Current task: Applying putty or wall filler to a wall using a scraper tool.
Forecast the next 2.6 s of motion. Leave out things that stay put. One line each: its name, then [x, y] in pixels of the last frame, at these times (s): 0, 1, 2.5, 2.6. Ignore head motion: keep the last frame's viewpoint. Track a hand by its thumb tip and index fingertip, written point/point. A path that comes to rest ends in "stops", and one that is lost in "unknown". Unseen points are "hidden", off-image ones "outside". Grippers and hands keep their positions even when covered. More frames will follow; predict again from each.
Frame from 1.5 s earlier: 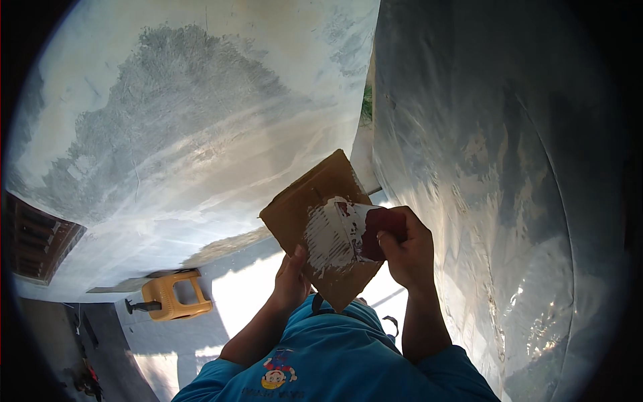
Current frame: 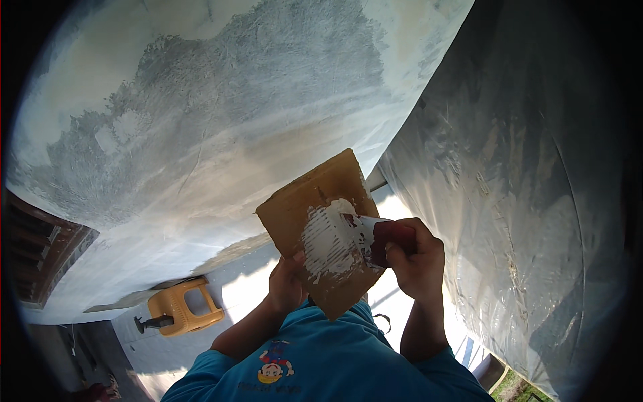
brown cardboard palette with white putty: [321, 230] [316, 229] [316, 217] [316, 218]
putty scraper with dark red grip: [380, 240] [370, 241] [370, 225] [369, 227]
left hand: [297, 255]/[316, 233] [279, 239]/[313, 223] [290, 237]/[311, 220] [291, 236]/[311, 221]
right hand: [392, 245]/[390, 225] [378, 243]/[374, 227] [382, 222]/[379, 204] [380, 224]/[377, 206]

